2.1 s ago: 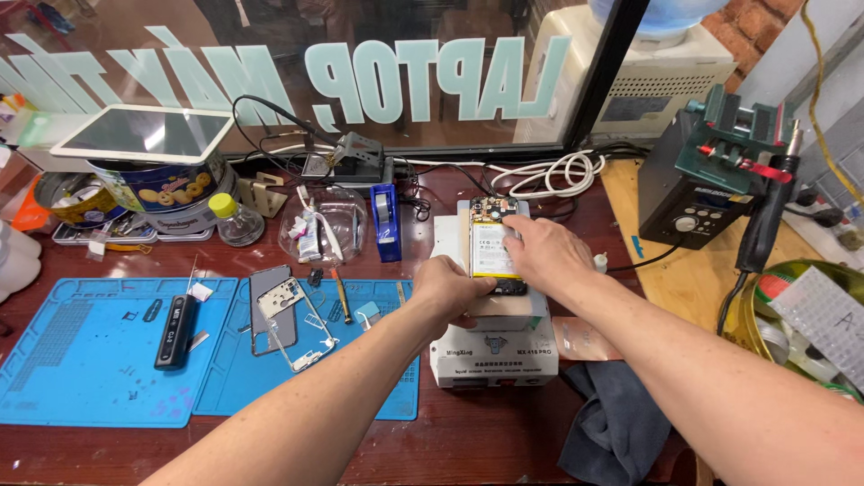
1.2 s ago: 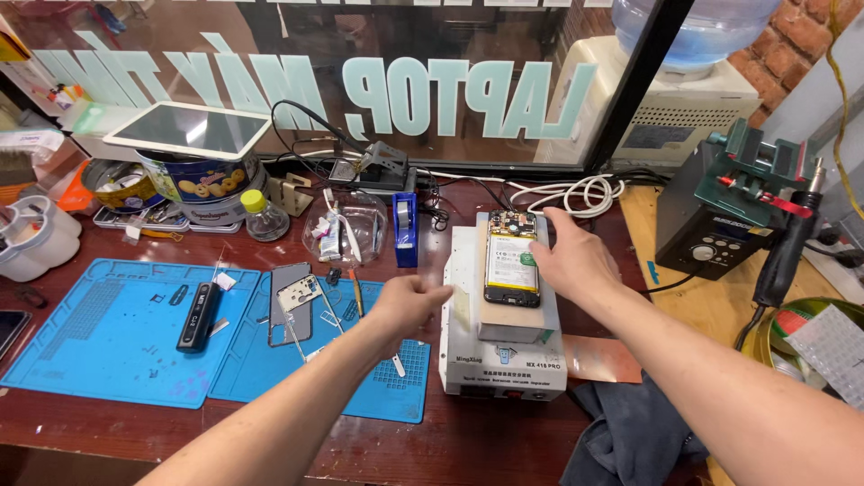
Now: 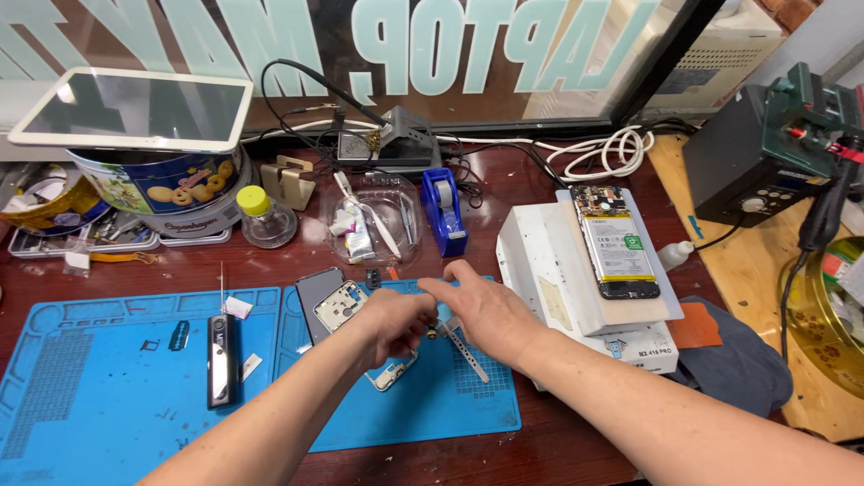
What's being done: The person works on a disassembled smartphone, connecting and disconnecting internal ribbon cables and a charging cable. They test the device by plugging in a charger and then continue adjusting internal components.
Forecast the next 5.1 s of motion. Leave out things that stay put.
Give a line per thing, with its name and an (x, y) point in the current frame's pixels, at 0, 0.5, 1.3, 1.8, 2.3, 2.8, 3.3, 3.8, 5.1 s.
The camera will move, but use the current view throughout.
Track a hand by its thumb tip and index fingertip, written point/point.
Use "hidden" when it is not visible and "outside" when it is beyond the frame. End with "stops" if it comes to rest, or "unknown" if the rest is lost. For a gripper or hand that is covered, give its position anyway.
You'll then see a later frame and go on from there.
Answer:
gold precision screwdriver: (429, 270) (512, 222) (564, 197) (611, 200) (697, 203) (715, 198) (731, 201) (731, 206) (683, 235)
left hand: (433, 312)/(424, 323) (406, 285)/(401, 279) (388, 270)/(389, 267) (373, 271)/(380, 268) (506, 241)/(497, 227) (568, 235)/(560, 222) (582, 229)/(588, 227) (580, 236)/(574, 227) (566, 292)/(601, 226)
right hand: (463, 311)/(431, 286) (487, 236)/(484, 233) (543, 199)/(537, 198) (583, 201)/(574, 201) (657, 198)/(658, 188) (665, 191)/(701, 130) (676, 194)/(711, 133) (659, 210)/(693, 139) (624, 246)/(636, 183)

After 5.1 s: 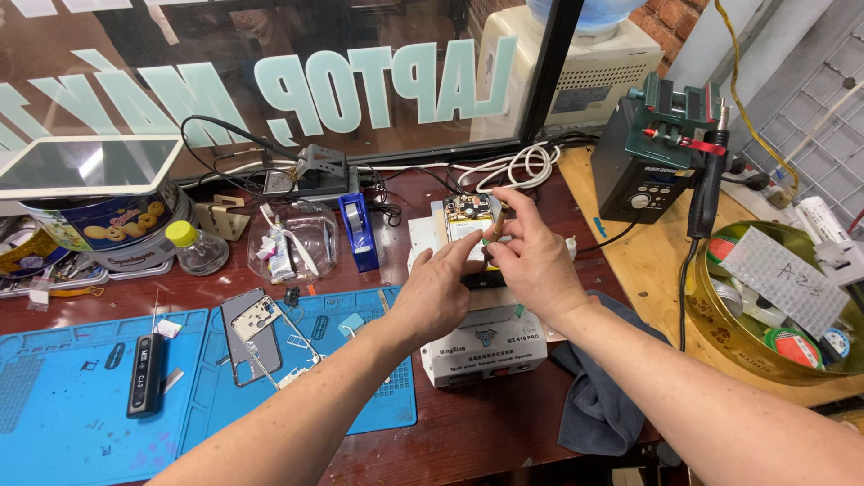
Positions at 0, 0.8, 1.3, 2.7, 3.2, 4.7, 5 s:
gold precision screwdriver: (494, 228) (511, 217) (512, 216) (517, 217) (519, 235) hidden hidden
silver phone midframe: (277, 342) (277, 342) (277, 342) (452, 226) (469, 238) (476, 247) (477, 250)
left hand: (454, 291)/(480, 231) (337, 292)/(328, 286) (330, 297)/(317, 305) (426, 216)/(427, 224) (451, 237)/(445, 245) (442, 210)/(451, 193) (451, 224)/(448, 194)
right hand: (492, 246)/(495, 192) (502, 221)/(535, 180) (502, 220)/(538, 181) (499, 220)/(496, 223) (496, 248)/(499, 245) (491, 216)/(487, 193) (487, 219)/(484, 195)

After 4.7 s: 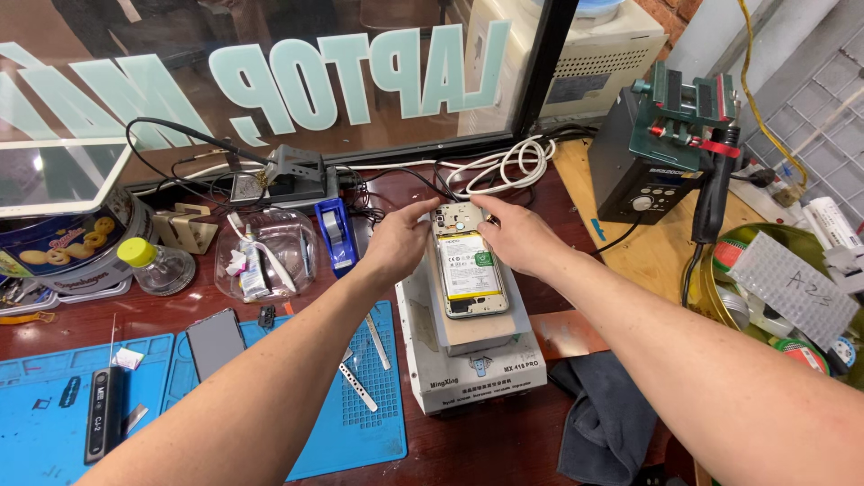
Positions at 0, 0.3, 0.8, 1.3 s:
left hand: (429, 222)/(437, 201) (439, 239)/(433, 202) (439, 242)/(422, 208) (462, 304)/(424, 242)
right hand: (482, 227)/(477, 200) (479, 231)/(474, 202) (482, 229)/(487, 198) (480, 296)/(489, 242)

